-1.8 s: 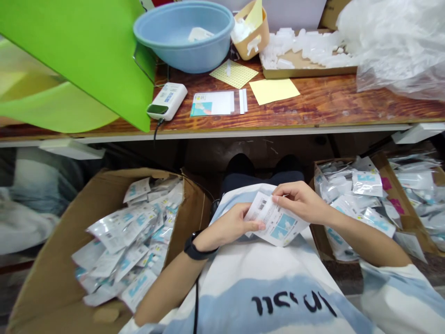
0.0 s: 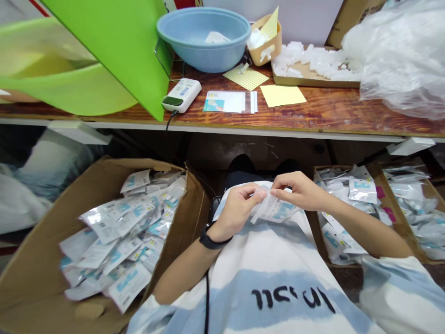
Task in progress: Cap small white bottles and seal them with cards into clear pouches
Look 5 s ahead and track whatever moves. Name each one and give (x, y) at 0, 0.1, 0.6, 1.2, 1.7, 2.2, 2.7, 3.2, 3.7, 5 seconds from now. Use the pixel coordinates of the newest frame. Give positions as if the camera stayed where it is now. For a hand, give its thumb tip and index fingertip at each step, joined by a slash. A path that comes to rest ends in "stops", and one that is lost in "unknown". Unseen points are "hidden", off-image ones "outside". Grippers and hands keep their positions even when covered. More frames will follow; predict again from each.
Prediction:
clear pouch with printed card: (275, 207) (272, 199) (283, 156) (307, 162) (306, 179) (298, 174) (303, 174) (308, 182) (303, 178) (298, 168)
left hand: (270, 193)/(269, 198) (264, 186)/(266, 192) (259, 175)/(267, 173) (271, 185)/(286, 184) (286, 199)/(298, 200) (279, 198)/(290, 199) (279, 196)/(286, 195) (281, 199)/(288, 200) (284, 199)/(290, 201) (281, 190)/(292, 192)
right hand: (271, 192)/(275, 198) (278, 179)/(277, 179) (275, 183)/(278, 168) (280, 192)/(272, 194) (283, 202)/(287, 207) (279, 202)/(287, 213) (285, 201)/(289, 210) (287, 199)/(286, 207) (292, 195)/(292, 207) (282, 192)/(288, 200)

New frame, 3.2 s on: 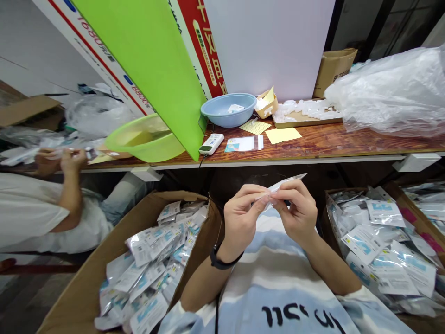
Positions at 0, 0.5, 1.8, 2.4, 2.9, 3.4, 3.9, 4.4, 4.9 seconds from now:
clear pouch with printed card: (284, 185) (281, 183) (277, 177) (266, 187) (265, 200) (283, 189) (294, 191) (285, 190) (288, 189)
white adhesive liner strip: hidden hidden hidden (256, 197) (257, 207) hidden hidden hidden hidden
left hand: (269, 198)/(273, 198) (271, 198)/(276, 200) (267, 192)/(272, 190) (255, 186)/(259, 191) (257, 199)/(261, 202) (263, 202)/(270, 205) (273, 208)/(281, 211) (278, 208)/(287, 212) (275, 210)/(283, 212)
right hand: (273, 197)/(269, 200) (276, 195)/(276, 202) (268, 193)/(273, 198) (267, 197)/(269, 200) (271, 201)/(263, 200) (269, 214)/(269, 215) (275, 212)/(275, 211) (275, 216)/(281, 217) (276, 213)/(283, 222)

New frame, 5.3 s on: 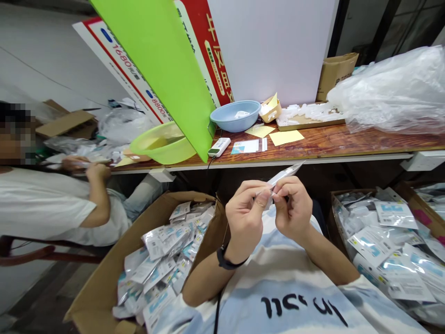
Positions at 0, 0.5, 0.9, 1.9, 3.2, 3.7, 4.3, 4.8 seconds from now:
clear pouch with printed card: (282, 175) (282, 182) (270, 180) (272, 194) (270, 195) (259, 183) (251, 180) (266, 182)
white adhesive liner strip: hidden (267, 199) (253, 195) hidden hidden (264, 260) (268, 216) hidden
left hand: (268, 191)/(275, 196) (265, 188)/(270, 193) (246, 177)/(250, 185) (274, 196)/(272, 196) (266, 190)/(269, 193) (257, 187)/(257, 182) (255, 199)/(253, 171) (268, 201)/(258, 180)
right hand: (276, 195)/(278, 200) (276, 194)/(285, 196) (276, 191)/(272, 186) (273, 177)/(276, 183) (271, 216)/(267, 219) (271, 255)/(270, 262) (277, 208)/(273, 216) (268, 193)/(267, 191)

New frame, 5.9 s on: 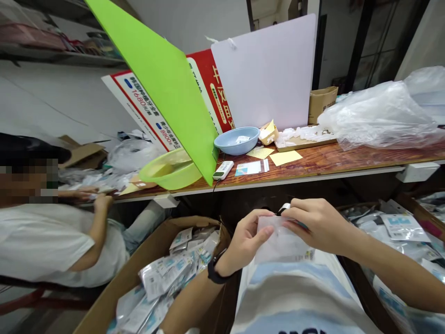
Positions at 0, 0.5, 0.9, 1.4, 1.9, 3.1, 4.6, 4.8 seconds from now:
clear pouch with printed card: (284, 239) (291, 255) (295, 257) (294, 239) (293, 240) (242, 139) stops
white adhesive liner strip: (285, 207) (282, 221) (284, 222) (290, 218) (278, 214) (281, 148) hidden hidden
left hand: (274, 227)/(274, 217) (279, 238)/(283, 227) (282, 240)/(285, 232) (287, 246)/(290, 232) (288, 245)/(287, 243) (248, 140)/(243, 131) unknown
right hand: (286, 220)/(286, 224) (290, 230)/(291, 236) (289, 229)/(294, 233) (292, 221)/(298, 227) (290, 221)/(289, 226) (282, 143)/(278, 146) (286, 132)/(284, 132) (280, 131)/(281, 131)

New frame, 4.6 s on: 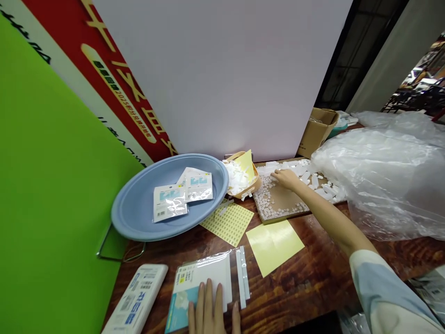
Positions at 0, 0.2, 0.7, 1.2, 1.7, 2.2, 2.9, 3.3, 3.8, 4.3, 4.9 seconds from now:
pair of small white bottles: hidden (280, 186) (302, 315) (275, 310) (231, 298) (252, 238) (250, 232) (248, 229) (258, 237) (257, 245) (259, 244)
right hand: (277, 180)/(273, 177) (274, 192)/(274, 187) (302, 318)/(292, 277) (286, 263)/(272, 240) (271, 206)/(269, 208) (275, 206)/(271, 206) (277, 205)/(277, 208) (270, 213)/(269, 210) (265, 235)/(261, 230) (262, 246)/(262, 241) (259, 243)/(258, 234)

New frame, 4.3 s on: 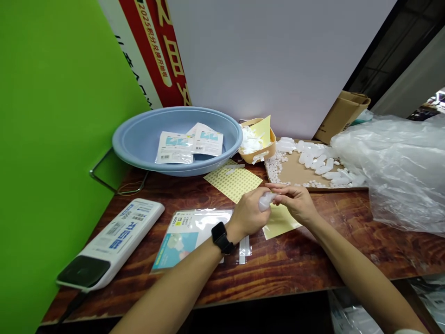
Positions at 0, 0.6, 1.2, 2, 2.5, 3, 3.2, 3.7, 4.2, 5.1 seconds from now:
pair of small white bottles: (266, 200) (266, 203) (265, 200) (258, 194) (257, 196) (257, 197) (258, 196) (260, 197) (263, 199) (270, 207)
small white bottle: hidden hidden hidden hidden hidden hidden (322, 150) (284, 190) (286, 197) hidden
left hand: (269, 205)/(275, 198) (262, 203)/(263, 198) (258, 200)/(259, 197) (251, 195)/(252, 192) (249, 197)/(252, 193) (249, 198)/(253, 194) (252, 197)/(253, 194) (258, 198)/(266, 190) (261, 199)/(267, 194) (268, 201)/(270, 199)
right hand: (273, 198)/(273, 196) (269, 198)/(266, 193) (270, 202)/(269, 201) (306, 155)/(301, 159) (313, 161)/(318, 162) unknown

